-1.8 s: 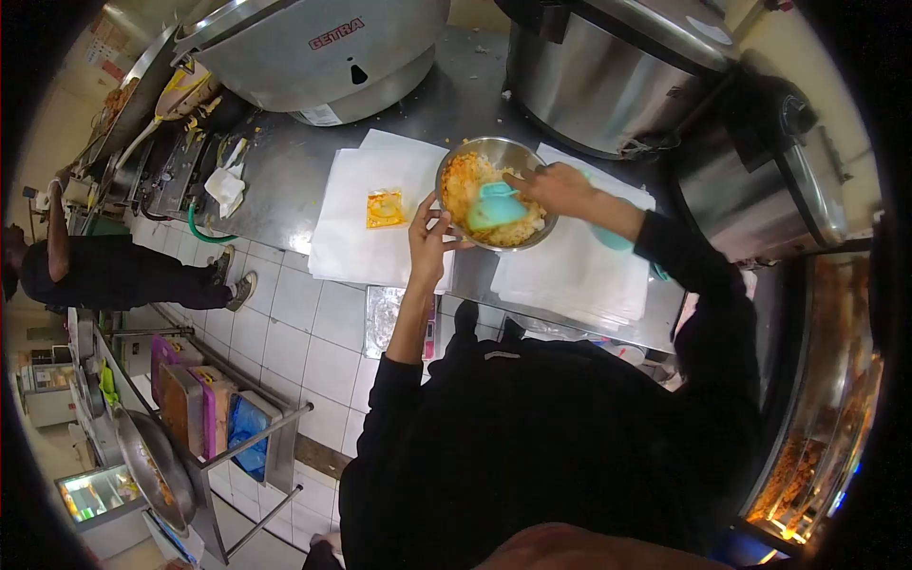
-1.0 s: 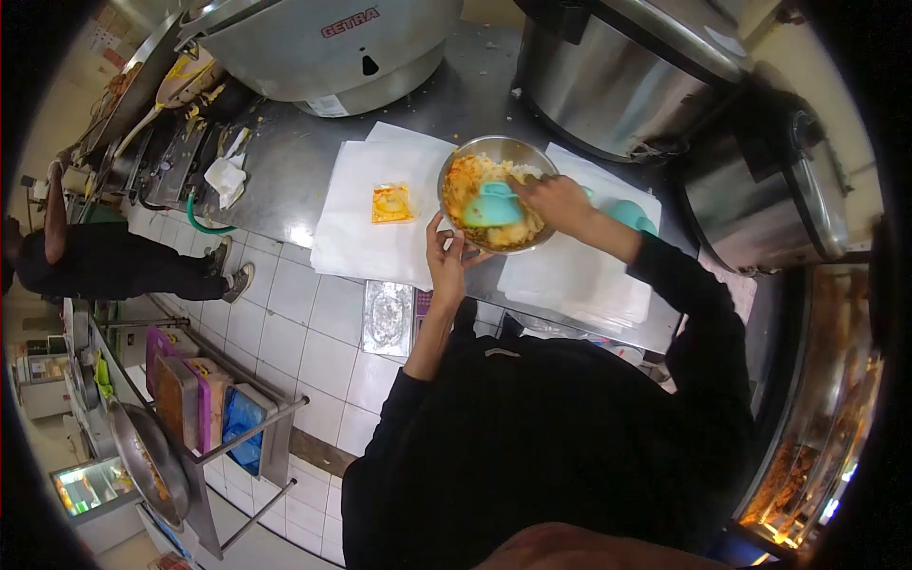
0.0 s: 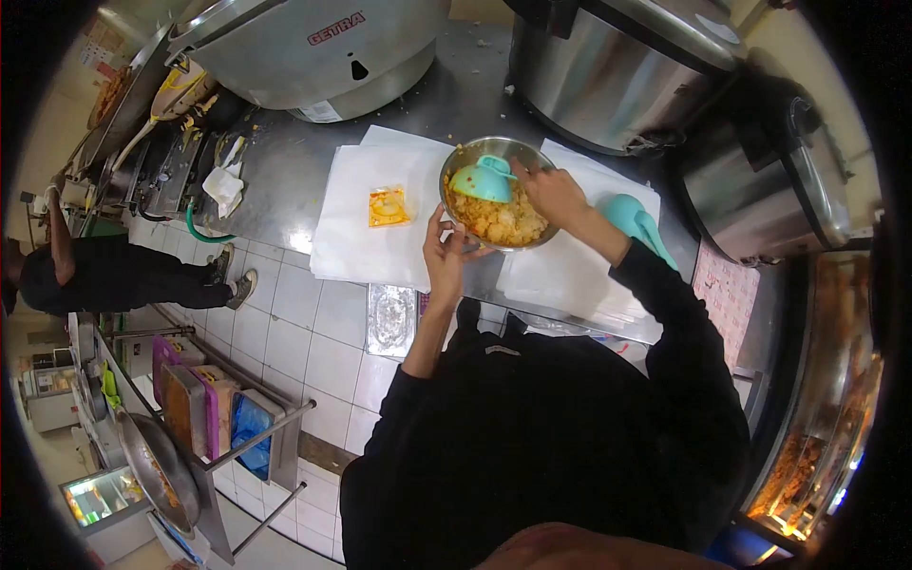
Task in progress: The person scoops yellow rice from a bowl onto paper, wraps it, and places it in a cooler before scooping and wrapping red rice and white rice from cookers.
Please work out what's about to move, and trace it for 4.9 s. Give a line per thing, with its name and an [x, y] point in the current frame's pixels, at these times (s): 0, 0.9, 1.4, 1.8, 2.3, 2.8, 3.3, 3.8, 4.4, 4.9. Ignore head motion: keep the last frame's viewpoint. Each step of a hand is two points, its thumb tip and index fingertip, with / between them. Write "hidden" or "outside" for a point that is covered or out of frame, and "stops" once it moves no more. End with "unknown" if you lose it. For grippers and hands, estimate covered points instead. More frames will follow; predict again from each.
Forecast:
steel mixing bowl of yellow rice: [502, 192] [505, 182] [505, 183] [506, 187] [512, 183] [526, 180] [507, 182] [513, 180] [522, 183] [508, 187]
teal rice scoop stained yellow: [484, 180] [494, 165] [517, 185] [502, 151] [544, 165] [529, 190] [529, 161] [533, 178] [531, 188] [511, 149]
left hand: [463, 228]/[448, 205] [480, 228]/[456, 211] [478, 229]/[453, 215] [483, 235]/[457, 221] [494, 226]/[466, 206] [517, 220]/[492, 196] [490, 229]/[460, 216] [495, 223]/[468, 207] [510, 224]/[482, 203] [485, 236]/[458, 221]
right hand: [534, 188]/[518, 158] [547, 170]/[529, 147] [559, 187]/[536, 163] [540, 164]/[539, 159] [577, 168]/[571, 148] [554, 218]/[558, 214] [567, 182]/[562, 159] [571, 188]/[564, 170] [558, 213]/[547, 198] [559, 159]/[550, 132]

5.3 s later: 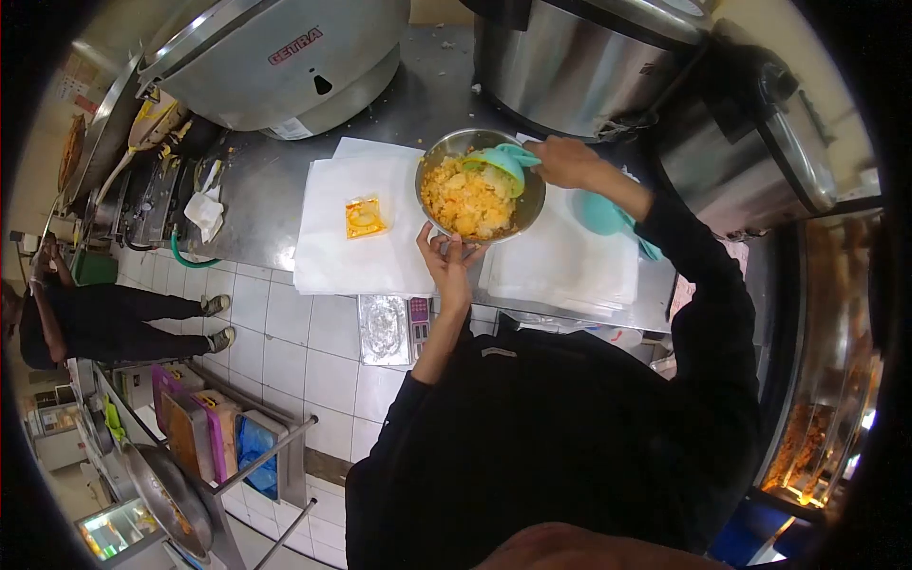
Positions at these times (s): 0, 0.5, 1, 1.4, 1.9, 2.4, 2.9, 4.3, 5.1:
teal rice scoop stained yellow: [496, 168] [495, 176] [489, 195] [483, 198] [481, 202] [490, 201] [472, 178] [465, 166] [498, 193]
left hand: [458, 236]/[431, 222] [450, 229]/[428, 215] [449, 227]/[430, 211] [451, 227]/[432, 210] [450, 227]/[430, 211] [449, 225]/[431, 207] [439, 199]/[427, 179] [433, 195]/[426, 174] [415, 192]/[410, 169]
right hand: [539, 167]/[536, 158] [535, 165]/[519, 144] [519, 182]/[516, 166] [515, 185]/[518, 173] [517, 192]/[519, 181] [524, 192]/[528, 180] [513, 177]/[499, 154] [506, 165]/[492, 143] [538, 167]/[509, 156]

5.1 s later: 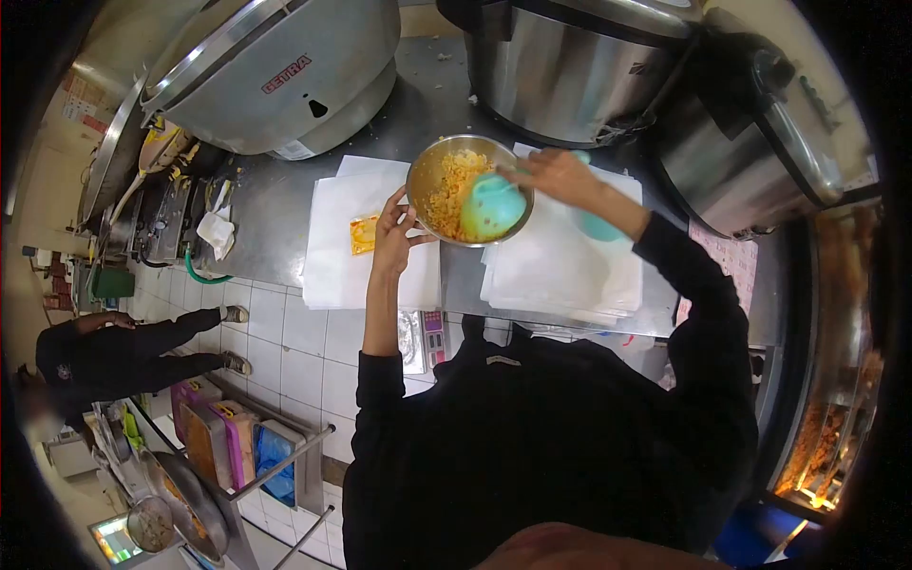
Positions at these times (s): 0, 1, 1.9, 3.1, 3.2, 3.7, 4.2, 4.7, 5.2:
steel mixing bowl of yellow rice: [470, 191] [473, 195] [478, 191] stops
teal rice scoop stained yellow: [492, 207] [462, 192] [497, 182] [496, 171] [486, 180] [501, 196] [511, 169] [487, 166] [487, 203]
left hand: [412, 209]/[407, 186] [420, 217]/[413, 197] [439, 215]/[424, 198] [458, 241]/[435, 228] [458, 240]/[435, 228] [463, 233]/[440, 220] [463, 228]/[439, 212] [457, 233]/[436, 219] [457, 235]/[436, 222]
right hand: [532, 178]/[501, 170] [506, 174]/[477, 162] [537, 181]/[524, 162] [533, 172]/[526, 154] [529, 178]/[517, 158] [535, 204]/[544, 205] [540, 188]/[537, 174] [529, 166]/[517, 147] [527, 189]/[516, 177]

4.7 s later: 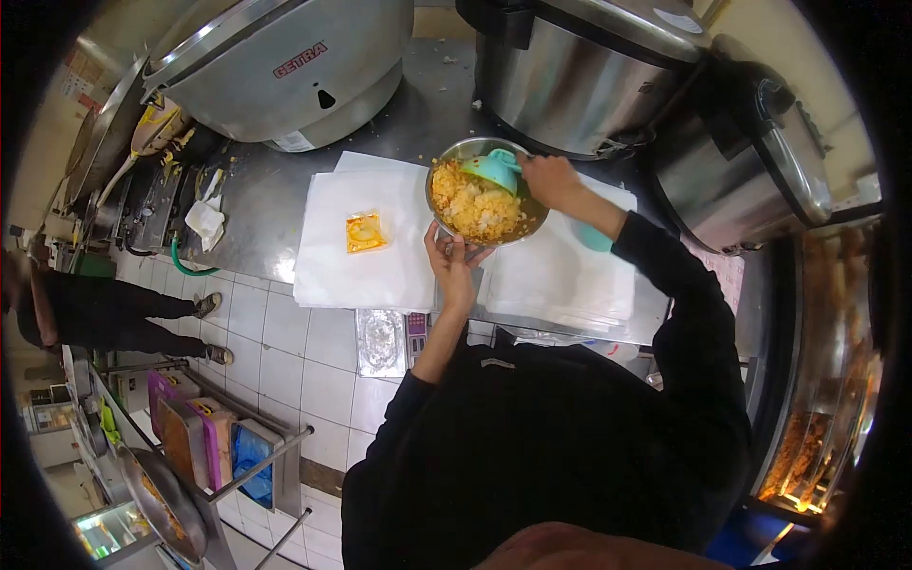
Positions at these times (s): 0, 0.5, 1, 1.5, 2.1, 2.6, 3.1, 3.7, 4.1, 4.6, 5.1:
teal rice scoop stained yellow: [492, 171] [490, 208] [488, 180] [495, 146] [482, 199] [495, 192] [533, 175] [528, 186] [521, 181] [493, 216] [510, 206]
small square plastic cup of orange sauce: [366, 231] [366, 231] [366, 231] [366, 231] [366, 231] [366, 231] [364, 230] [373, 237] [416, 149] [428, 141] [428, 141]
left hand: [460, 236]/[438, 221] [459, 238]/[438, 223] [456, 238]/[436, 224] [455, 224]/[439, 206] [449, 223]/[435, 204] [447, 224]/[434, 208] [389, 233]/[362, 233] [373, 219]/[368, 213] [413, 122]/[415, 116] [448, 194]/[446, 168] [454, 205]/[450, 178]
right hand: [532, 174]/[522, 155] [530, 196]/[519, 183] [530, 173]/[524, 165] [540, 157]/[527, 130] [519, 193]/[503, 175] [530, 180]/[510, 163] [571, 185]/[564, 159] [566, 206]/[568, 180] [566, 204]/[559, 169] [530, 249]/[527, 211] [524, 236]/[526, 220]

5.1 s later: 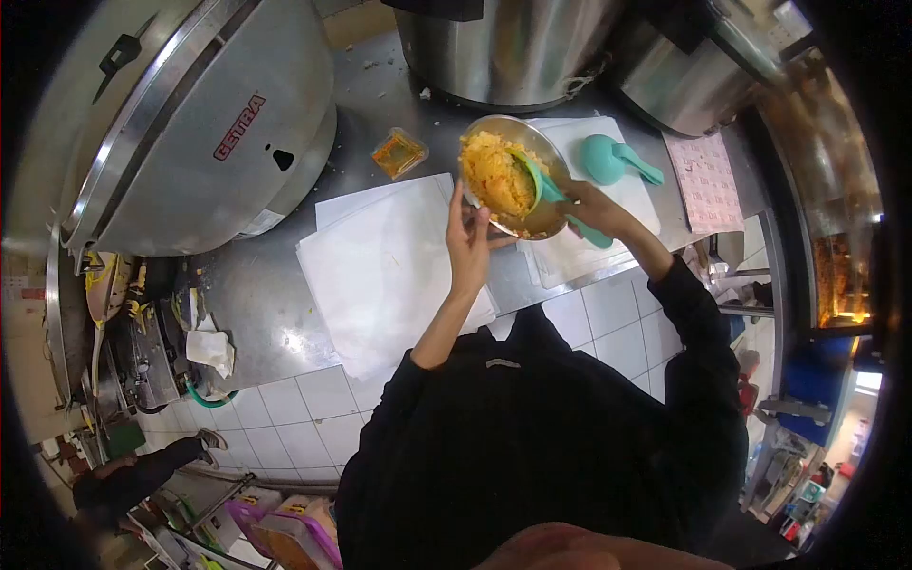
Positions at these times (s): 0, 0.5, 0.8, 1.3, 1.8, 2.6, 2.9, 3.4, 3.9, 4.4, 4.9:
teal rice scoop stained yellow: [527, 182] [533, 195] [516, 203] [515, 185] [525, 168] [396, 277] [393, 272] [385, 268] [517, 176] [513, 186] [513, 186]
molded portion of yellow rice: hidden hidden hidden [507, 181] [520, 166] hidden hidden hidden [387, 272] [387, 272] [384, 282]
left hand: [486, 208]/[462, 181] [490, 222]/[463, 197] [499, 214]/[474, 186] [508, 204]/[484, 173] [471, 232]/[453, 207] [405, 335]/[349, 327] [405, 336]/[348, 327] [402, 337]/[361, 327] [466, 300]/[453, 296] [448, 299]/[444, 300] [416, 350]/[407, 333]
right hand: [557, 205]/[547, 188] [577, 218]/[570, 183] [560, 232]/[559, 192] [560, 214]/[554, 207] [574, 208]/[558, 213] [446, 287]/[400, 272] [441, 286]/[392, 274] [433, 284]/[394, 263] [555, 196]/[538, 166] [477, 283]/[457, 269] [451, 297]/[444, 290]

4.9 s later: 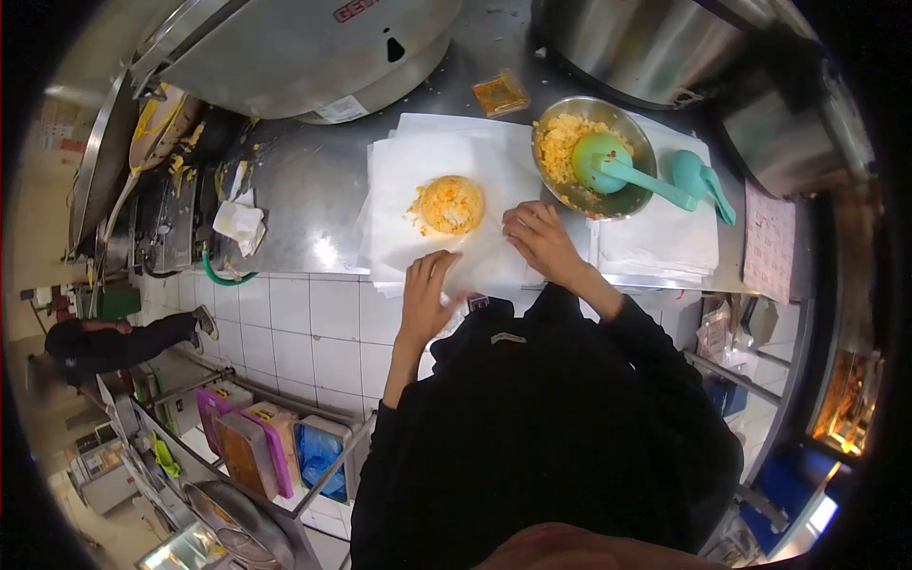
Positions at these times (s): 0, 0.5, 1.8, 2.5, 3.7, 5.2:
white wrapping paper sheet: [453, 214] [448, 229] [439, 205] [442, 217] [448, 236] [446, 238]
molded portion of yellow rice: [450, 205] [442, 233] [428, 220] [428, 220] [442, 235] [444, 240]
left hand: [459, 281]/[458, 260] [410, 307]/[418, 294] [367, 209]/[358, 202] [353, 211]/[351, 210] [414, 257]/[403, 241] [404, 229]/[419, 212]
right hand: [513, 241]/[509, 231] [536, 251]/[531, 248] [444, 190]/[411, 198] [431, 139]/[421, 131] [478, 230]/[472, 213] [470, 224]/[456, 216]

